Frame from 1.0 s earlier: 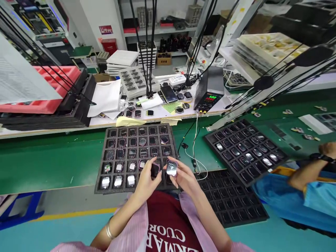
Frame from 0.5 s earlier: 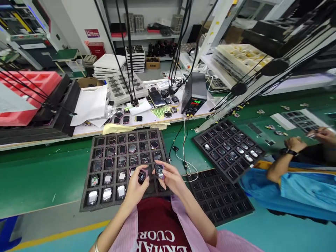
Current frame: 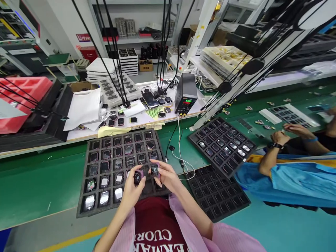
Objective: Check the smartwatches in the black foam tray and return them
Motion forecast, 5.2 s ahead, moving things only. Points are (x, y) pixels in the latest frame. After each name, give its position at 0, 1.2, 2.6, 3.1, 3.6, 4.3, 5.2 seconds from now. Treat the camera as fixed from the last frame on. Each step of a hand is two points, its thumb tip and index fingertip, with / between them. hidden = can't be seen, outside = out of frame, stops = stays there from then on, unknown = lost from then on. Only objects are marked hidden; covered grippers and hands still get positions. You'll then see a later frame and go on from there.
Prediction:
purple smartwatch: (138, 178) (136, 180) (136, 183) (138, 183) (144, 185) (138, 184) (136, 188)
purple smartwatch: (154, 169) (153, 173) (154, 173) (150, 168) (155, 170) (156, 177) (155, 180)
left hand: (142, 177)/(142, 167) (142, 180)/(140, 169) (140, 181)/(140, 172) (144, 190)/(141, 172) (148, 190)/(147, 177) (144, 184)/(143, 177) (143, 186)/(141, 181)
right hand: (158, 169)/(151, 160) (157, 172)/(150, 163) (155, 171)/(150, 161) (147, 170)/(145, 166) (151, 168)/(153, 168) (160, 175)/(152, 165) (159, 178)/(150, 169)

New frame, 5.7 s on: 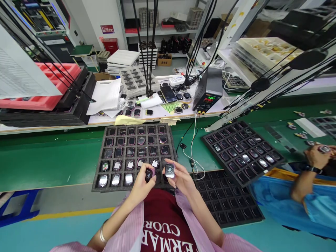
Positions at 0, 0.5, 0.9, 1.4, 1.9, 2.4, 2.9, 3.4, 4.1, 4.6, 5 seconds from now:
purple smartwatch: (170, 171) (172, 172) (168, 169) (169, 170) (167, 169) (168, 173) (169, 174) (170, 173) (176, 176) (168, 170) (169, 172)
left hand: (154, 175)/(153, 170) (152, 175)/(151, 170) (154, 172)/(153, 164) (154, 174)/(154, 165) (156, 175)/(155, 166) (155, 177)/(156, 167) (155, 177)/(156, 167) (154, 177)/(155, 167) (152, 177)/(151, 167) (153, 175)/(153, 162) (153, 174)/(155, 164)
right hand: (173, 168)/(165, 160) (176, 170)/(167, 160) (171, 169)/(165, 158) (170, 172)/(167, 156) (170, 172)/(166, 158) (172, 174)/(166, 162) (172, 174)/(165, 163) (173, 173)/(167, 162) (180, 176)/(170, 164) (169, 172)/(166, 159) (170, 173)/(167, 159)

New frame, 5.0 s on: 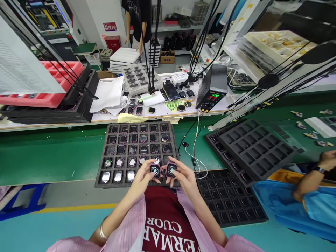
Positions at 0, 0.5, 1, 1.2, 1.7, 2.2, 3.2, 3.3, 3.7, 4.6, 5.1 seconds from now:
left hand: (155, 171)/(157, 161) (159, 175)/(157, 165) (158, 175)/(158, 165) (158, 175)/(158, 165) (158, 176)/(158, 167) (157, 175)/(158, 166) (156, 171)/(157, 160) (155, 170)/(158, 161) (156, 173)/(159, 162) (159, 175)/(160, 165) (160, 176)/(160, 166)

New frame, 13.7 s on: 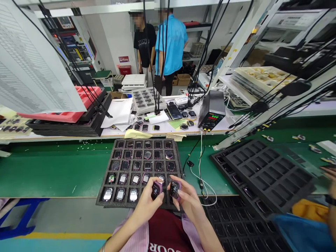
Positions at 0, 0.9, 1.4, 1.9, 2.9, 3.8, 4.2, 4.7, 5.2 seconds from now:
purple smartwatch: (174, 189) (177, 189) (173, 188) (173, 189) (175, 191) (171, 179) stops
purple smartwatch with dark screen: hidden hidden hidden hidden hidden (171, 195) (173, 195) (175, 188) (177, 184)
purple smartwatch with dark screen: (159, 166) (159, 166) (159, 166) (159, 166) (159, 166) (159, 166) (159, 166) (159, 164) (159, 175)
left hand: (162, 192)/(162, 182) (160, 192)/(160, 183) (162, 192)/(159, 177) (159, 192)/(160, 179) (160, 189)/(160, 181) (160, 201)/(162, 187) (162, 178)/(160, 174) (163, 167)/(162, 164) (166, 178)/(166, 170)
right hand: (177, 189)/(171, 176) (181, 191)/(174, 177) (177, 190)/(170, 174) (173, 192)/(170, 173) (176, 196)/(172, 180) (172, 193)/(172, 195) (171, 194)/(172, 193) (174, 187)/(171, 181) (180, 183)/(174, 174)

